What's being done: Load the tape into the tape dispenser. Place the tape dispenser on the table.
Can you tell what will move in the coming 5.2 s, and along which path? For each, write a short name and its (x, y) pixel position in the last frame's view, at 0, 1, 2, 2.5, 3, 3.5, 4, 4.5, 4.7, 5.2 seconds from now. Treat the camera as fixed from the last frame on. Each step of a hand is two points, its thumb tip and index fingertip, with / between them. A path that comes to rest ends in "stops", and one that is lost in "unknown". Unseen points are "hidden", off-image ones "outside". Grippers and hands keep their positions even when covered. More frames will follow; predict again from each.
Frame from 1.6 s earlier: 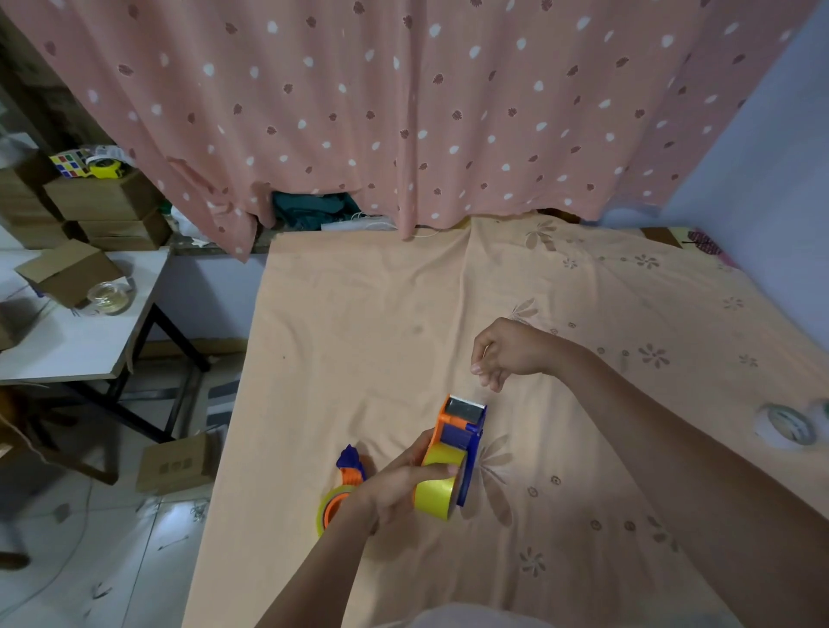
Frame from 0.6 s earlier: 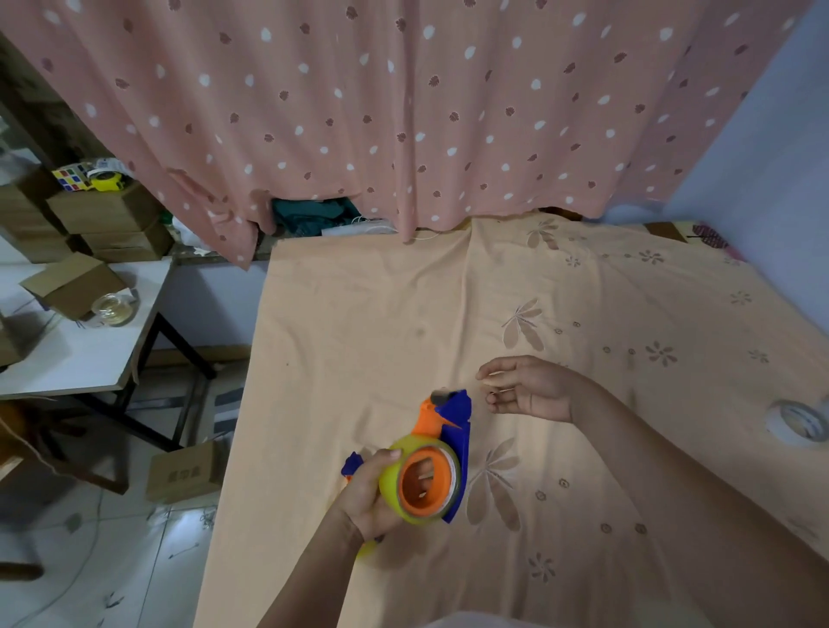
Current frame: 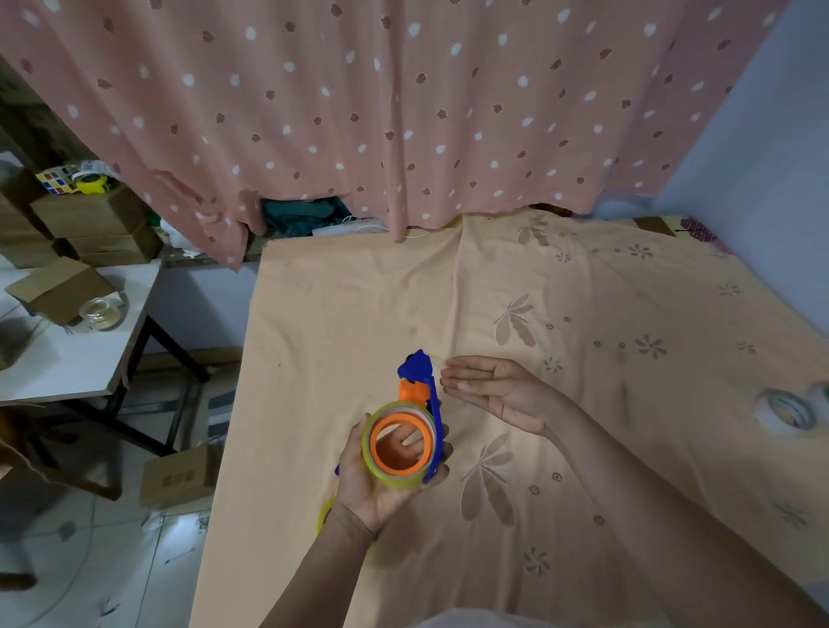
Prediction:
orange and blue tape dispenser with yellow tape: (407, 429) (413, 410) (447, 481) (448, 490) (448, 498) (447, 501) (449, 508) (449, 504) stops
left hand: (389, 410)/(434, 411) (394, 389)/(435, 393) (450, 448)/(457, 465) unknown
right hand: (459, 386)/(446, 367) (449, 374)/(442, 375) (441, 466)/(441, 474) unknown

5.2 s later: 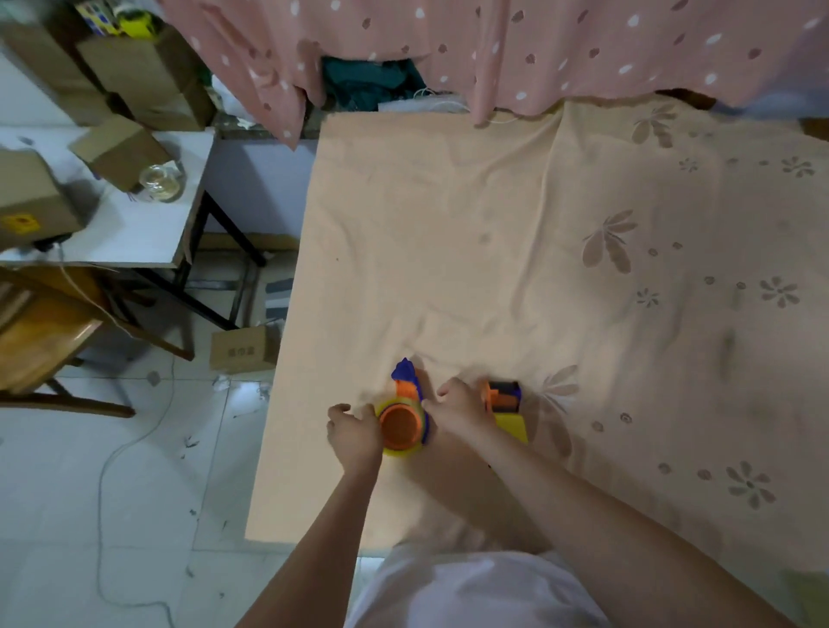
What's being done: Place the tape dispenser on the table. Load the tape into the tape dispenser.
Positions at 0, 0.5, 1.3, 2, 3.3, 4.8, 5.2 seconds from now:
orange and blue tape dispenser with yellow tape: (403, 413) (399, 413) (452, 386) (468, 395) (480, 401) (472, 412) (453, 392)
left hand: (365, 411)/(353, 415) (363, 430)/(381, 434) (468, 418)/(458, 380) (496, 412)/(468, 367) (499, 427)/(477, 372) (464, 431)/(486, 409) (428, 387)/(480, 388)
right hand: (423, 401)/(435, 403) (415, 419)/(427, 395) (479, 379)/(479, 371) (468, 393)/(471, 394) (520, 320)/(529, 334) (520, 316)/(514, 304) (518, 313)/(493, 311)

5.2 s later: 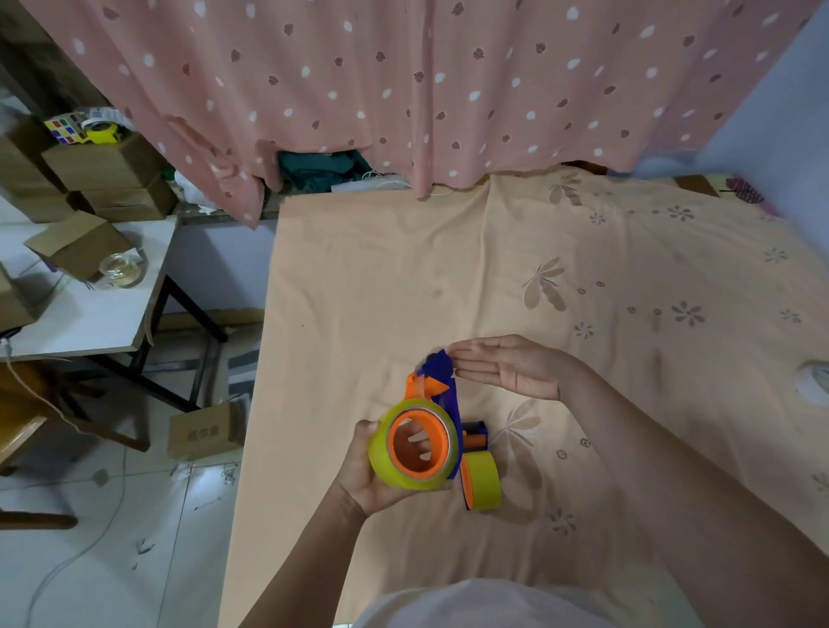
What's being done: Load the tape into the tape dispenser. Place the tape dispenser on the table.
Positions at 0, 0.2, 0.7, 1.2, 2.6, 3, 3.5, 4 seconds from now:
orange and blue tape dispenser with yellow tape: (421, 429) (415, 414) (415, 406) (408, 415) (416, 457) (416, 463) stops
left hand: (397, 426)/(445, 423) (389, 401)/(441, 407) (387, 389)/(446, 402) (384, 396)/(436, 411) (420, 427)/(421, 452) (424, 441)/(415, 461) (424, 456)/(403, 461) (424, 464)/(413, 473)
right hand: (469, 352)/(449, 352) (456, 352)/(446, 350) (453, 378)/(447, 379) (438, 397)/(429, 396) (422, 461)/(409, 466) (418, 468)/(408, 474) (430, 478)/(418, 505) (439, 449)/(434, 457)

